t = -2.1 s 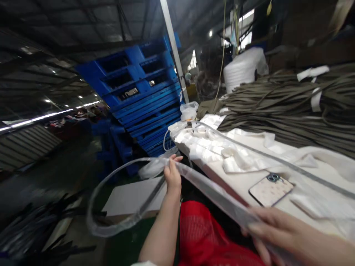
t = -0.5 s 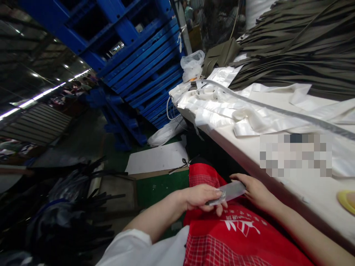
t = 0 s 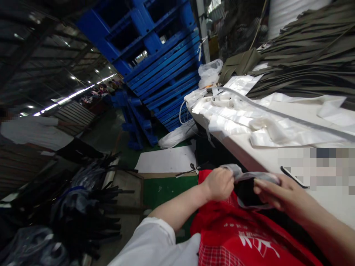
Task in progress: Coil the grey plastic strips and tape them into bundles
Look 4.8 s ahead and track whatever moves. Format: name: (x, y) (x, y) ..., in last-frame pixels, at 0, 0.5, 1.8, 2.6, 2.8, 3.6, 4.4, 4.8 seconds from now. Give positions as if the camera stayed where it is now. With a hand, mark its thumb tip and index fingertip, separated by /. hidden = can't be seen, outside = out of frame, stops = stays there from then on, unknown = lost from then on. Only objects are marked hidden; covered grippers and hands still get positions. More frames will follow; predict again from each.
grey strip in clear plastic sleeve: (244, 177) (247, 185) (250, 170) (226, 152) (242, 171) (218, 140) (254, 174) (256, 183)
left hand: (236, 176)/(240, 176) (247, 179)/(251, 200) (242, 167)/(243, 181) (237, 163)/(238, 150) (251, 178)/(239, 176) (204, 128)/(222, 133) (253, 171)/(246, 187) (245, 159)/(265, 186)
right hand: (251, 182)/(253, 195) (252, 184)/(246, 169) (266, 175)/(263, 173) (244, 193)/(244, 202) (260, 180)/(254, 183) (248, 179)/(242, 182) (271, 181)/(268, 179) (270, 182)/(253, 178)

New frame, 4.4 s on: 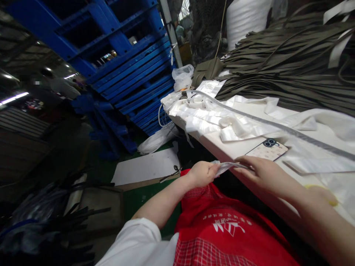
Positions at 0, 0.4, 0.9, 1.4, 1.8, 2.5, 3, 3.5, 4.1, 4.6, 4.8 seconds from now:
grey strip in clear plastic sleeve: (223, 168) (225, 175) (252, 210) (256, 212) (248, 209) (250, 208) (250, 208) (250, 209) (250, 212) (251, 215) (257, 222)
white tape strip: hidden hidden hidden hidden hidden hidden outside outside (329, 213) (256, 205) (258, 206)
left hand: (221, 165)/(218, 180) (215, 155)/(231, 176) (259, 191)/(263, 187) (263, 197)/(260, 199) (254, 194)/(255, 202) (253, 191)/(251, 200) (255, 192)/(254, 200) (254, 192)/(255, 200) (253, 193)/(256, 202) (255, 196)/(258, 208) (261, 202)/(260, 211)
right hand: (235, 171)/(234, 169) (234, 172)/(223, 171) (250, 201)/(250, 202) (256, 216)/(255, 214) (333, 203)/(329, 198) outside outside outside (267, 228)/(287, 245) (265, 204)/(265, 209) (259, 194)/(260, 202)

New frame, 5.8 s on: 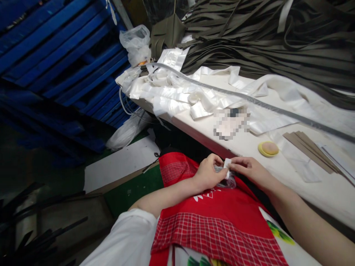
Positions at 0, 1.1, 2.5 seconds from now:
grey strip in clear plastic sleeve: (226, 180) (227, 164) (234, 157)
white tape strip: (227, 166) (230, 162) (239, 158)
left hand: (227, 169)/(223, 165) (235, 160)/(231, 157) (241, 158)/(237, 153)
right hand: (229, 165)/(227, 168) (301, 179)/(295, 165) (273, 169)/(270, 175)

